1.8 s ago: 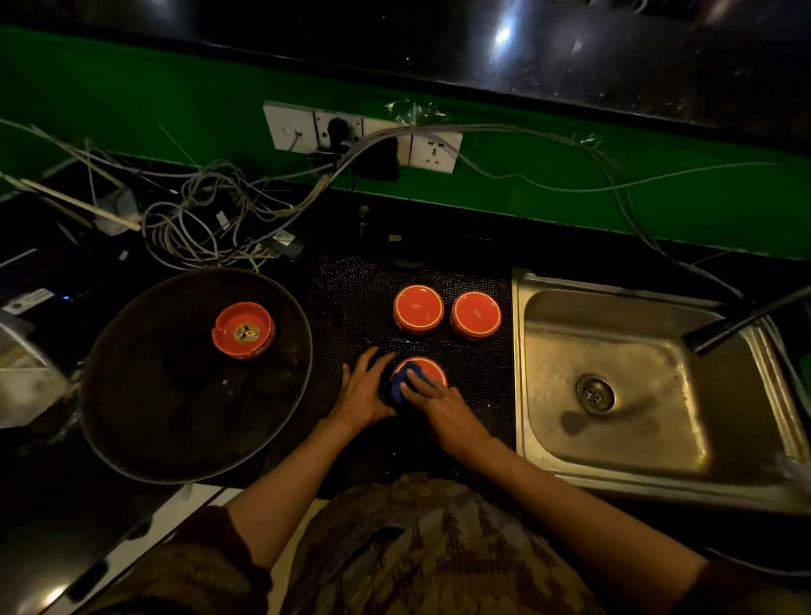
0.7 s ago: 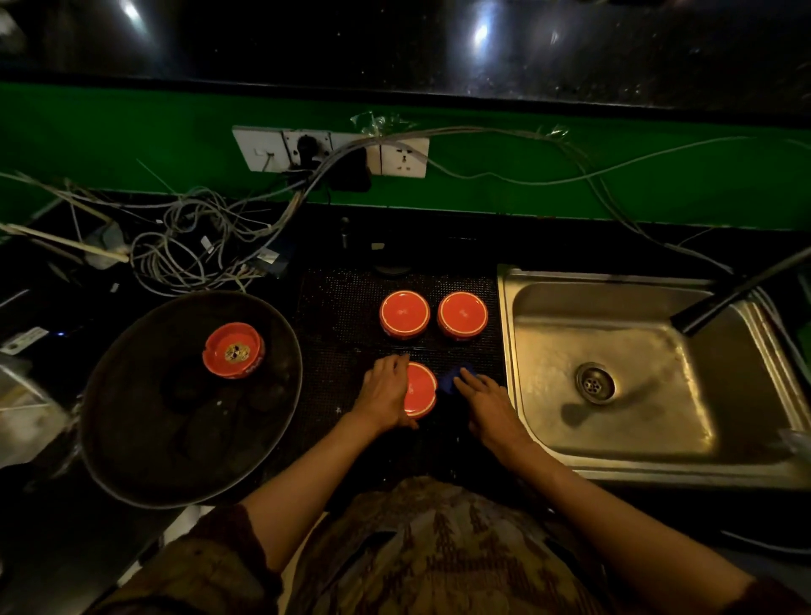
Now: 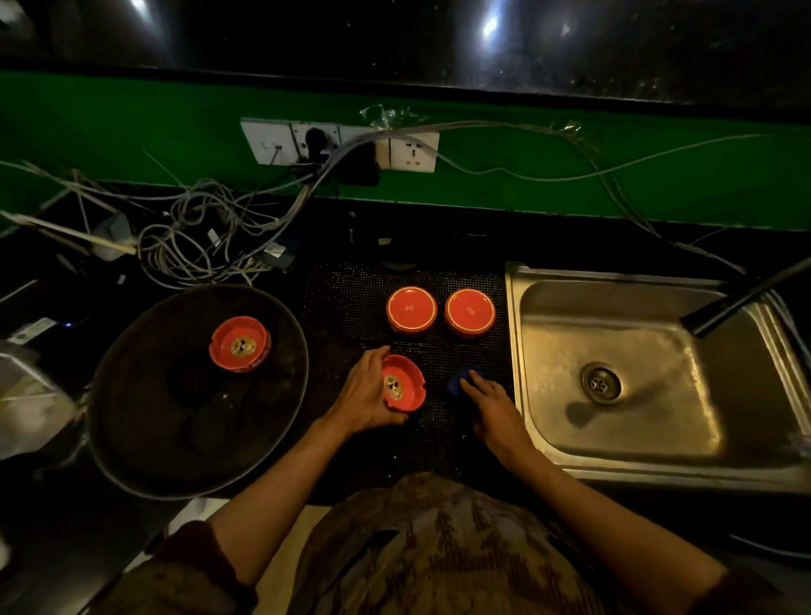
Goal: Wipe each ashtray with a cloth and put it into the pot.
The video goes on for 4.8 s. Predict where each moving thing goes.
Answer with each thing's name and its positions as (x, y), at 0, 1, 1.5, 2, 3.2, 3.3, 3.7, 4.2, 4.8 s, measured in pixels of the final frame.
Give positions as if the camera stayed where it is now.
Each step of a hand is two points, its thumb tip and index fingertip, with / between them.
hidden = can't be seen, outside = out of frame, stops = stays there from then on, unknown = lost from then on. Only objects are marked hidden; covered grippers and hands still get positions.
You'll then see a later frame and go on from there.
red round ashtray: (399, 384) (408, 382) (407, 381) (406, 377) (407, 373) (408, 375) (411, 375) (302, 376) (193, 388)
blue cloth: (461, 383) (401, 379) (406, 383) (410, 384) (401, 382) (414, 386) (452, 380) (411, 384) (412, 385)
left hand: (407, 420)/(385, 347) (395, 411)/(408, 351) (409, 409)/(387, 359) (407, 405)/(396, 349) (404, 400)/(397, 346) (403, 400)/(395, 346) (424, 410)/(400, 342) (326, 400)/(271, 354) (219, 404)/(147, 381)
right hand: (481, 421)/(465, 379) (402, 412)/(395, 377) (419, 405)/(410, 384) (422, 392)/(415, 383) (406, 397)/(388, 381) (419, 396)/(402, 384) (474, 401)/(449, 379) (434, 424)/(417, 379) (435, 421)/(418, 380)

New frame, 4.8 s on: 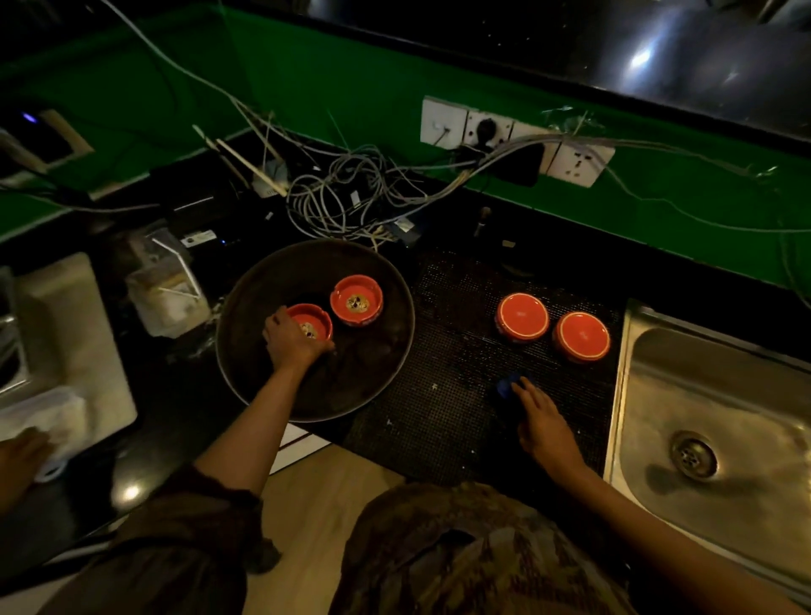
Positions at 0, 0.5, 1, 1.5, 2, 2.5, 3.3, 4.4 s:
red round ashtray: (522, 317) (522, 317) (522, 317) (520, 325) (502, 400) (495, 398) (501, 398) (501, 396)
blue cloth: (508, 389) (512, 390) (536, 382) (536, 381) (526, 379) (496, 388) (504, 411) (500, 391)
left hand: (332, 348)/(281, 309) (345, 329)/(315, 292) (499, 339)/(488, 303) (523, 353)/(509, 296) (505, 435)/(494, 371) (488, 422)/(491, 366) stops
right hand: (524, 432)/(516, 387) (528, 433)/(519, 389) (548, 428)/(538, 385) (554, 421)/(538, 380) (536, 412)/(532, 381) (499, 433)/(492, 403) (512, 433)/(504, 425) (501, 422)/(493, 393)

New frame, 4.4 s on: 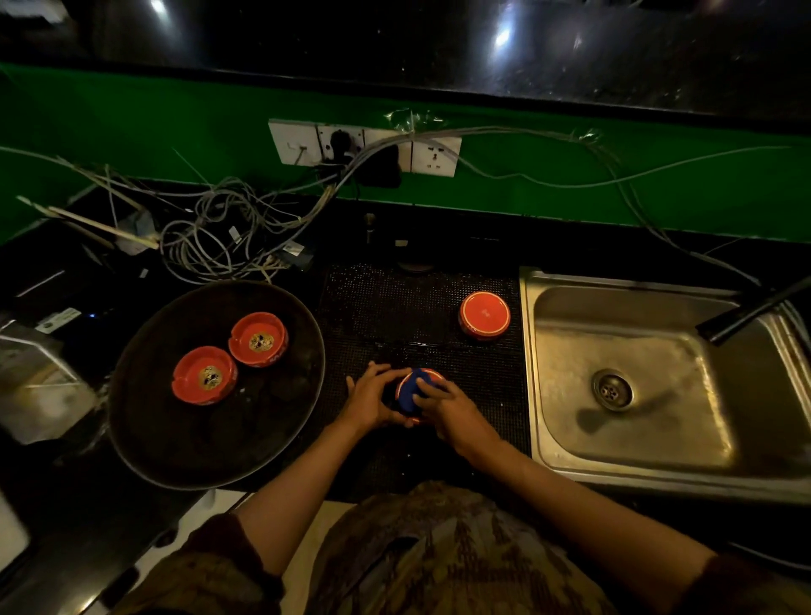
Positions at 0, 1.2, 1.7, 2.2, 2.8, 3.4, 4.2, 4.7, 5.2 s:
red round ashtray: (421, 393) (421, 399) (417, 399) (422, 396) (419, 384) (418, 383) (412, 376) stops
blue cloth: (413, 391) (473, 392) (422, 389) (414, 388) (412, 382) (409, 381) (404, 375) (422, 388) (457, 380)
left hand: (411, 423)/(406, 369) (429, 434)/(404, 362) (401, 427)/(410, 362) (410, 424)/(428, 366) (402, 412)/(421, 352) (410, 409)/(403, 354) (407, 408)/(393, 357) (404, 406)/(394, 346) (421, 414)/(404, 346)
right hand: (421, 421)/(407, 395) (494, 427)/(475, 391) (437, 414)/(426, 390) (408, 423)/(401, 402) (412, 408)/(406, 395) (416, 402)/(409, 381) (407, 401)/(402, 372) (440, 413)/(421, 391) (476, 411)/(457, 378)

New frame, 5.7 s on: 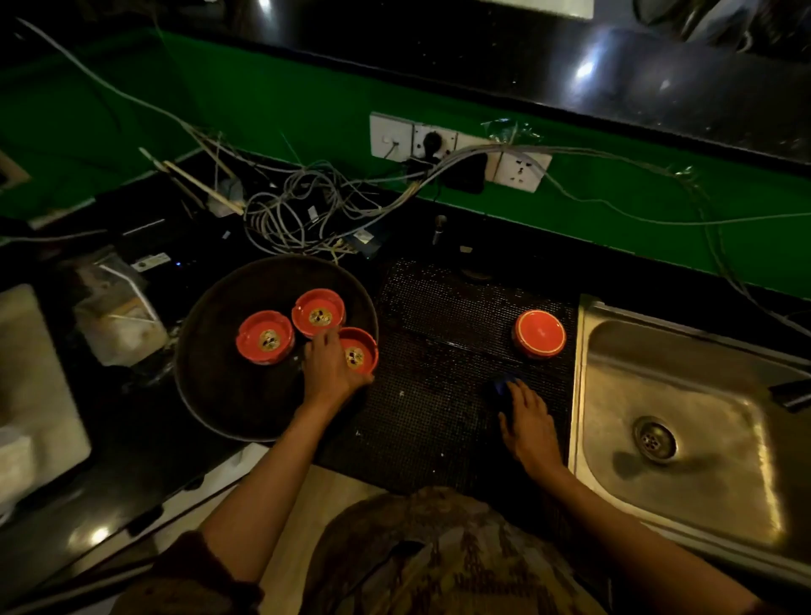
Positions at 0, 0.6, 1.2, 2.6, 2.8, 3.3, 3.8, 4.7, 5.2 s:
red round ashtray: (352, 353) (337, 356) (332, 362) stops
red round ashtray: (539, 334) (539, 334) (539, 334) (472, 397) stops
blue cloth: (504, 389) (507, 389) (516, 383) (483, 405) (481, 392) (489, 397) (468, 399) (494, 395) (478, 411)
left hand: (375, 380)/(335, 328) (366, 359)/(320, 337) (514, 353)/(500, 318) (468, 421)/(462, 366) (461, 420)/(463, 366) stops
right hand: (501, 417)/(512, 387) (521, 428)/(513, 387) (530, 420)/(523, 384) (497, 445)/(480, 405) (492, 437)/(478, 389) (502, 435)/(485, 392) (486, 446)/(465, 397) (505, 425)/(490, 387) (491, 446)/(474, 409)

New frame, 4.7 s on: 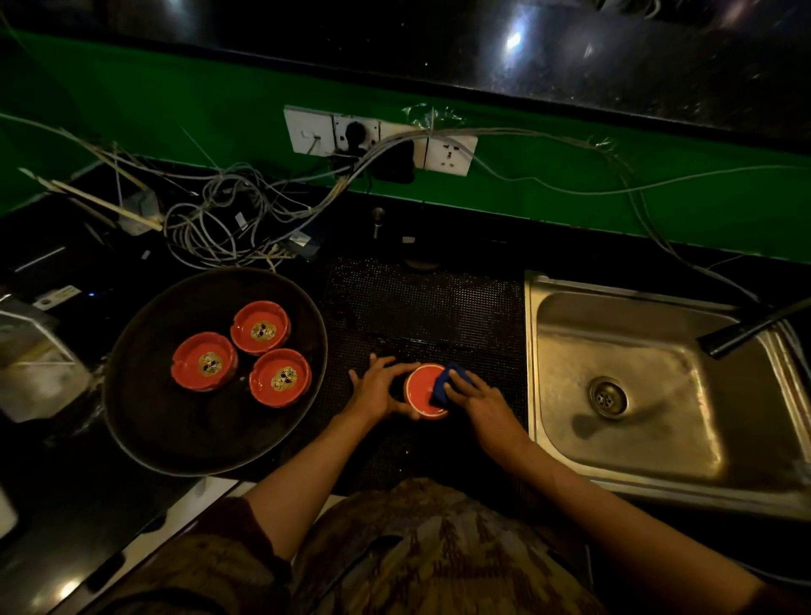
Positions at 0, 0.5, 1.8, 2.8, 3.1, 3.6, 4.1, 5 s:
red round ashtray: (430, 391) (432, 391) (424, 390) (426, 385) (431, 384) (422, 377) (426, 378) (420, 375)
blue cloth: (449, 385) (434, 405) (479, 391) (423, 384) (423, 377) (414, 375) (423, 382) (411, 375)
left hand: (419, 419)/(416, 363) (417, 417)/(415, 364) (435, 426)/(410, 353) (418, 411)/(423, 351) (416, 416)/(432, 357) (408, 402)/(411, 344) (424, 402)/(411, 356) (415, 399)/(404, 355)
right hand: (462, 413)/(443, 379) (451, 437)/(430, 403) (490, 424)/(483, 389) (431, 404)/(428, 382) (420, 412)/(410, 391) (424, 399)/(419, 373) (435, 394)/(426, 374) (418, 392)/(411, 362)

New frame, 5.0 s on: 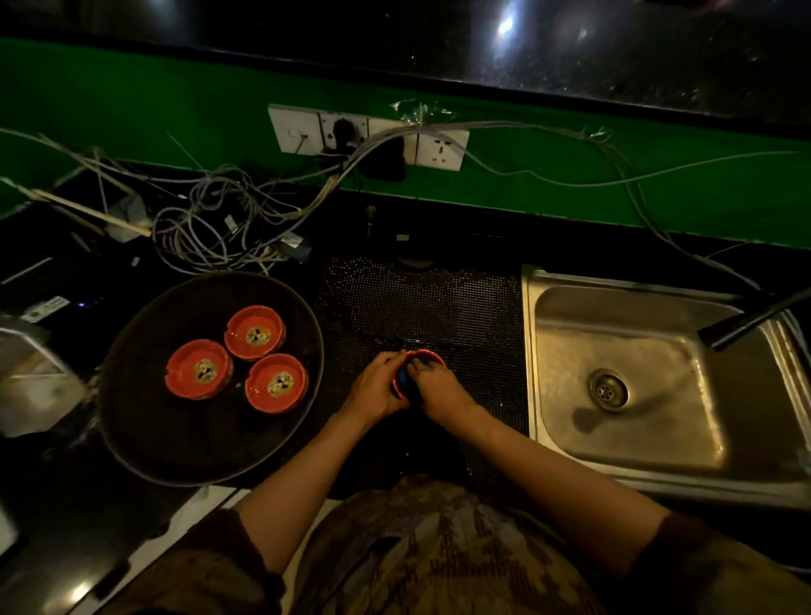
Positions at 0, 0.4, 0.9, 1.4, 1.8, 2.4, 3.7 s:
red round ashtray: (418, 377) (420, 376) (424, 378) (384, 393) (291, 425) (209, 437) (223, 425)
blue cloth: (409, 377) (426, 389) (473, 385) (433, 380) (439, 370) (441, 387) (439, 419)
left hand: (414, 402)/(402, 356) (414, 409)/(405, 349) (431, 416)/(415, 338) (398, 428)/(366, 360) (324, 447)/(261, 402) (250, 445)/(179, 428) (420, 426)/(432, 399)
right hand: (417, 394)/(409, 364) (426, 401)/(422, 395) (493, 401)/(469, 379) (443, 412)/(437, 375) (433, 402)/(438, 374) (431, 400)/(438, 380) (454, 445)/(447, 410)

